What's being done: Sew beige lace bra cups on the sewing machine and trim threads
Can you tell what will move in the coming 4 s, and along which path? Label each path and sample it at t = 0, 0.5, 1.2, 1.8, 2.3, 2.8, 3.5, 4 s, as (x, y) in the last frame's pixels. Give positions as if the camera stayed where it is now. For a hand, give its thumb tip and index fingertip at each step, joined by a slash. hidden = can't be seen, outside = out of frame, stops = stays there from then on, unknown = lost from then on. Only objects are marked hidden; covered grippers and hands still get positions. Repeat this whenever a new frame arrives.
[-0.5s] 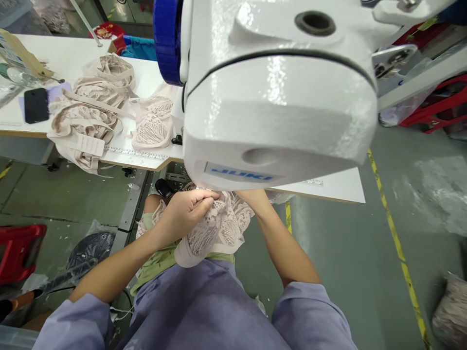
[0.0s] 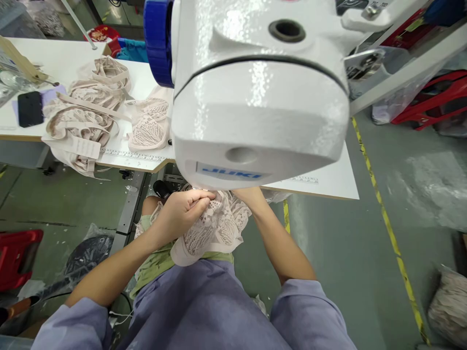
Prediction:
left hand: (208, 200)/(216, 198) (208, 200)/(216, 198) (208, 200)/(215, 198) (208, 201)/(215, 197) (193, 199)/(200, 197) (196, 196)/(203, 195) (194, 203)/(202, 196) (198, 209)/(207, 202)
right hand: (216, 173)/(219, 176) (217, 172)/(219, 175) (217, 172)/(228, 179) (216, 170)/(224, 176) (214, 168)/(218, 171) (213, 169)/(218, 171) (220, 170)/(221, 174) (229, 179)/(230, 184)

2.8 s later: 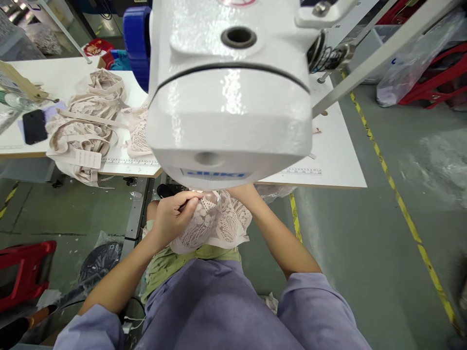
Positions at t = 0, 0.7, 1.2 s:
left hand: (195, 198)/(202, 197) (194, 205)/(202, 197) (198, 211)/(207, 203)
right hand: (211, 170)/(216, 172) (217, 171)/(218, 174) (227, 179)/(229, 183)

